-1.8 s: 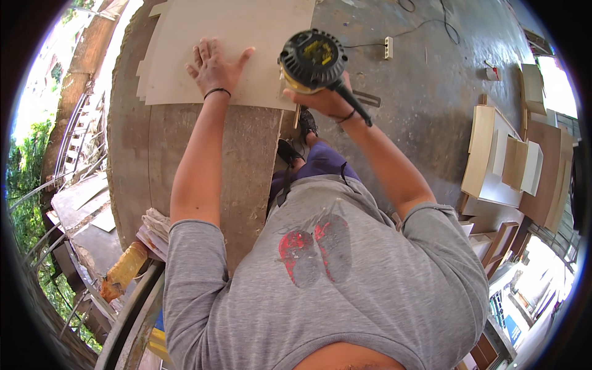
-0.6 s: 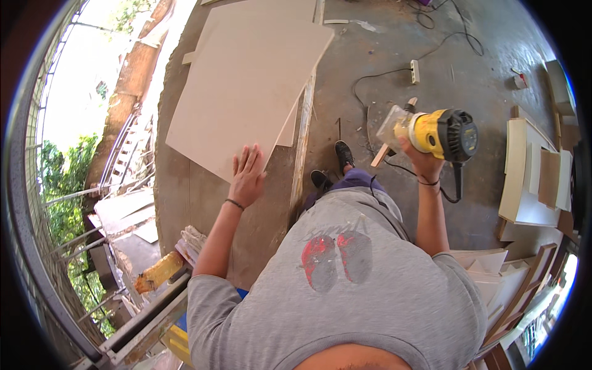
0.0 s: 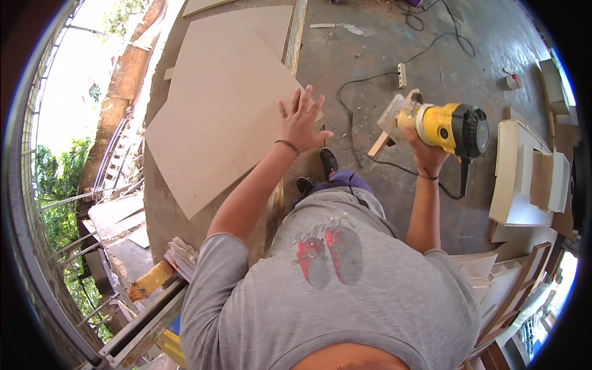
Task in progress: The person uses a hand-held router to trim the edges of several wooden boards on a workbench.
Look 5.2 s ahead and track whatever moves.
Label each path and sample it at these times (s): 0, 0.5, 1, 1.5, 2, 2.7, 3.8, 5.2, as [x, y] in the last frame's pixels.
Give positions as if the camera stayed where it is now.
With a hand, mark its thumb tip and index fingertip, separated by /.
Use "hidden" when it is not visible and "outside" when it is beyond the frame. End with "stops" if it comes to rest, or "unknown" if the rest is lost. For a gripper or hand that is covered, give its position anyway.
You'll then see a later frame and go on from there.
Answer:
yellow and black hand-held router: [444, 128] [453, 137] [407, 102] [327, 99] [325, 113] [321, 125] [325, 174] [327, 130]
plain beige wooden board: [227, 116] [228, 125] [230, 121] [234, 108] [234, 109] [233, 118] [230, 109] [241, 116]
left hand: [323, 130]/[316, 101] [314, 163]/[314, 155] [234, 172]/[206, 170] [223, 142]/[194, 158] [268, 166]/[243, 134] [271, 165]/[245, 129] [271, 164]/[244, 127] [263, 127]/[234, 112]
right hand: [406, 128]/[433, 110] [423, 136]/[452, 121] [371, 119]/[384, 90] [304, 129]/[308, 110] [302, 138]/[303, 117] [297, 149]/[299, 128] [306, 190]/[307, 173] [300, 153]/[299, 134]

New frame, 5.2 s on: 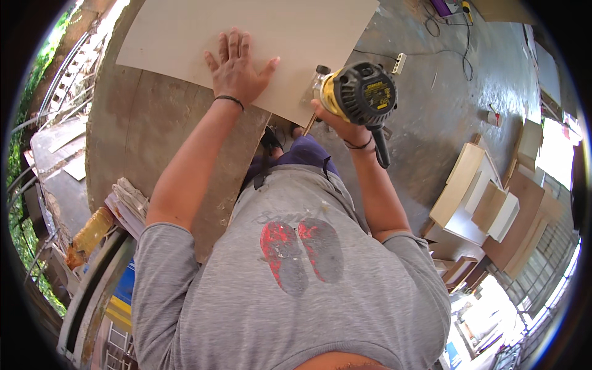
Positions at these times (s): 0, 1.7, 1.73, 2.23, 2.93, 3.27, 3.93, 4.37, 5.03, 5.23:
yellow and black hand-held router: [357, 94] outside outside outside outside [449, 57] [355, 78] [394, 25] outside outside
plain beige wooden board: [252, 39] [257, 37] [258, 36] [256, 30] [251, 24] [248, 20] [249, 29] [248, 29] [249, 23] [250, 21]
left hand: [274, 60]/[245, 32] [265, 70]/[239, 39] [264, 70]/[239, 39] [260, 72]/[235, 42] [265, 76]/[244, 44] [347, 26]/[347, 9] outside outside outside outside
right hand: [315, 105]/[325, 85] [363, 12]/[382, 1] [364, 10]/outside [368, 0]/outside outside [413, 51]/[427, 40] [342, 69]/[349, 52] [354, 36]/[368, 14] outside outside

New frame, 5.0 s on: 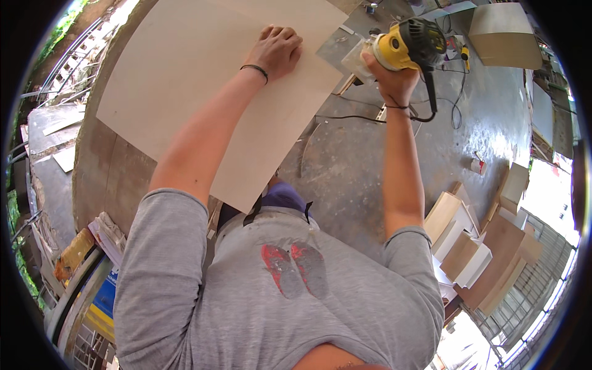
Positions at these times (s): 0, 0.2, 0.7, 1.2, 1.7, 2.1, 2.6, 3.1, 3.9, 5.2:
yellow and black hand-held router: [402, 48] [388, 62] [355, 96] [303, 169] [278, 197] [312, 241] [384, 249] [418, 228] [425, 234] [456, 221]
plain beige wooden board: [215, 88] [213, 91] [203, 112] [195, 129] [189, 131] [197, 101] [199, 97] [203, 84] [215, 17] outside
left hand: [299, 48]/[298, 42] [297, 44]/[298, 33] [210, 187]/[210, 142] [211, 172]/[217, 132] [216, 163]/[221, 125] [170, 129]/[176, 124] [166, 118]/[170, 124] [129, 94]/[135, 89] outside outside
right hand: [365, 55]/[385, 43] [347, 74]/[367, 58] [312, 111]/[331, 92] [266, 179]/[276, 163] [250, 205]/[256, 199] [279, 238]/[296, 229] [364, 237]/[389, 237] [404, 216]/[420, 217] [417, 221]/[425, 224] [452, 205]/[457, 216]

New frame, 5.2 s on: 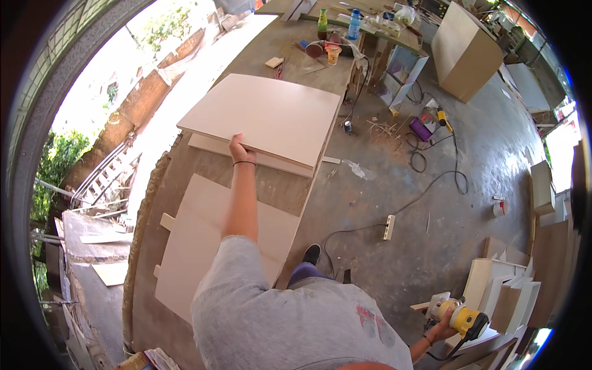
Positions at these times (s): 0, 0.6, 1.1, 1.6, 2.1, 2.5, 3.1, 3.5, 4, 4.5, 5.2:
yellow and black hand-held router: [461, 318] [465, 301] [450, 322] [430, 340] [395, 366] outside [361, 363] [298, 327] [292, 322] [289, 331] [283, 348]
plain beige wooden board: [264, 113] [267, 135] hidden hidden hidden [234, 206] hidden hidden hidden hidden hidden
beige wooden board with a brown streak: [215, 236] [215, 236] [215, 236] [221, 251] [227, 257] [230, 245] [233, 260] [232, 269] [230, 274] [232, 275] [232, 270]
left hand: [240, 133]/[242, 129] [235, 127]/[235, 128] [241, 311]/[213, 306] [220, 317]/[221, 319] [251, 335]/[222, 327] [267, 321]/[265, 306] [262, 335]/[250, 315] [239, 333]/[242, 319] [243, 336]/[245, 320] [244, 334]/[246, 319] [243, 331]/[244, 315]
right hand: [452, 309]/[463, 312] [454, 292]/[468, 293] [435, 319]/[452, 311] [413, 340]/[432, 330] [375, 364]/[401, 354] outside/[382, 367] [335, 362]/[352, 353] [275, 336]/[281, 327] [271, 332]/[277, 320] [268, 339]/[273, 329] [266, 356]/[270, 346]

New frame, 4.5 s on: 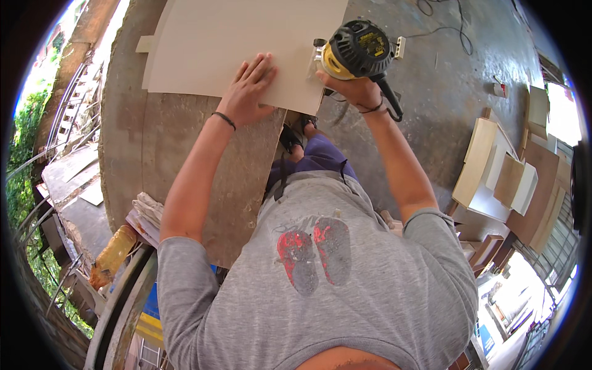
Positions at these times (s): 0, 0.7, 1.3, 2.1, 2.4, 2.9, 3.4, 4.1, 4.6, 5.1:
yellow and black hand-held router: [353, 53] [332, 110] [376, 146] [337, 110] [338, 104] [354, 48] [362, 9] outside outside outside
beige wooden board with a brown streak: [246, 35] [246, 32] [247, 26] [244, 28] [246, 33] [248, 35] [250, 37] [252, 33] [266, 23] [262, 9]
left hand: [269, 102]/[276, 66] [267, 98]/[272, 63] [311, 97]/[302, 65] [274, 47]/[248, 27] [277, 48]/[252, 28] unknown
right hand: [318, 77]/[327, 58] [305, 132]/[313, 110] [353, 157]/[364, 124] [321, 124]/[328, 95] [312, 116]/[315, 101] [320, 70]/[326, 52] [329, 34]/[340, 15] outside outside outside

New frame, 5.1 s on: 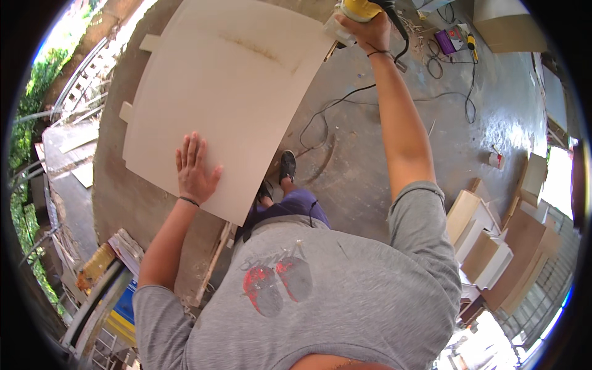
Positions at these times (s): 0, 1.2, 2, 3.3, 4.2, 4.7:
yellow and black hand-held router: [359, 9] [275, 204] [324, 88] [419, 46] [460, 221] [439, 213]
beige wooden board with a brown streak: [222, 100] [213, 112] [218, 107] [215, 98] [222, 103] [236, 105]
left hand: [218, 167]/[203, 139] [228, 152]/[223, 135] [226, 161]/[221, 141] [289, 108]/[282, 81] [340, 141]/[345, 130] [274, 204]/[298, 187]
right hand: [337, 16]/[354, 9] [268, 198]/[273, 177] [287, 112]/[299, 93] [387, 53]/[401, 42] [447, 208]/[463, 213] [415, 201]/[444, 195]

